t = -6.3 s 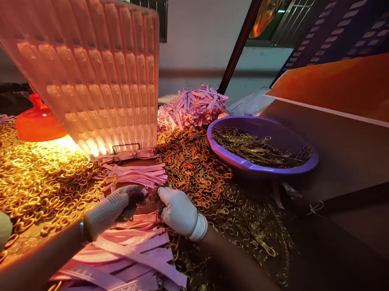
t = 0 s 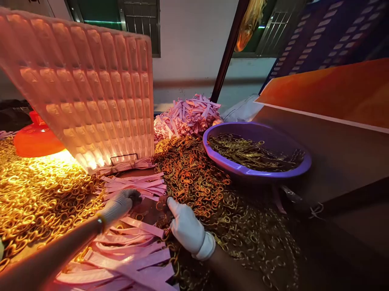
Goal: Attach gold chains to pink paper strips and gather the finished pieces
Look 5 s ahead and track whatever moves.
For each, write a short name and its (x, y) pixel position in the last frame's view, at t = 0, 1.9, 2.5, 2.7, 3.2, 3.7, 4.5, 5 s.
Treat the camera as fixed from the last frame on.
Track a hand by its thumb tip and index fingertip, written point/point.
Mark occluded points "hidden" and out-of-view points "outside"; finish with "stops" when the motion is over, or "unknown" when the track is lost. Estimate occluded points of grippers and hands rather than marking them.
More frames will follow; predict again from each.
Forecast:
gold chain: hidden (249, 257) (133, 240) (143, 229) (136, 231) (147, 226) (166, 218) (174, 208)
right hand: (171, 215)/(162, 202) (258, 267)/(248, 255) (133, 243)/(121, 242) (134, 228)/(134, 225) (144, 233)/(138, 229) (160, 243)/(149, 229) (163, 220)/(160, 230) (183, 215)/(172, 203)

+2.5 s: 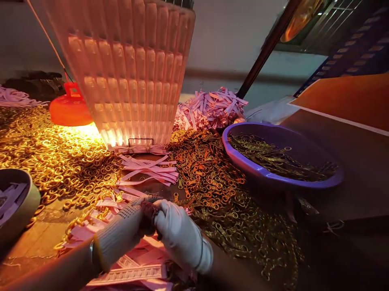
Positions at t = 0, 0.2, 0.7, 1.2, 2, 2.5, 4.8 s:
gold chain: (153, 213) (163, 205) (155, 206) (165, 204) (182, 201) (188, 195) hidden
left hand: (155, 207)/(153, 212) (154, 201)/(154, 209) (155, 199)/(145, 213) (165, 207)/(162, 211) (181, 189)/(177, 200) (178, 177)/(175, 178) unknown
right hand: (153, 215)/(143, 212) (158, 202)/(157, 200) (162, 209)/(156, 205) (175, 220)/(166, 207) (179, 202)/(175, 210) (196, 202)/(186, 190) (235, 257)/(225, 248)

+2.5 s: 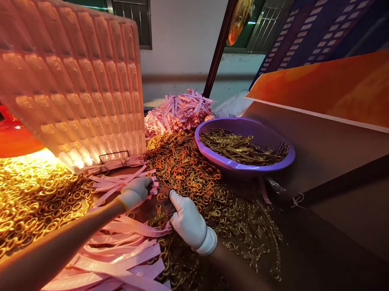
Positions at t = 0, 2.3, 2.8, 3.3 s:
gold chain: hidden hidden (209, 242) (225, 229)
right hand: (174, 212)/(163, 201) (222, 258)/(213, 251) (222, 262)/(213, 257) (233, 233)/(222, 221)

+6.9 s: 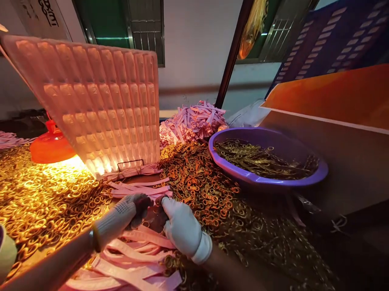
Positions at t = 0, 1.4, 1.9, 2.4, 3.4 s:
gold chain: (156, 213) (184, 251) hidden hidden hidden
gold chain: hidden hidden (236, 238) (157, 252) (180, 229)
right hand: (169, 219)/(161, 212) (188, 265)/(189, 251) (239, 244)/(235, 239) (165, 258)/(159, 245) (193, 242)/(179, 228)

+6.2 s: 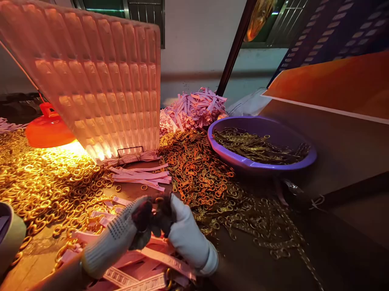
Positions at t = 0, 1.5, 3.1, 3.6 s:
gold chain: (158, 212) (178, 203) (192, 225) hidden
right hand: (148, 218)/(153, 208) (183, 207)/(176, 204) (204, 234)/(203, 224) (243, 231)/(235, 227)

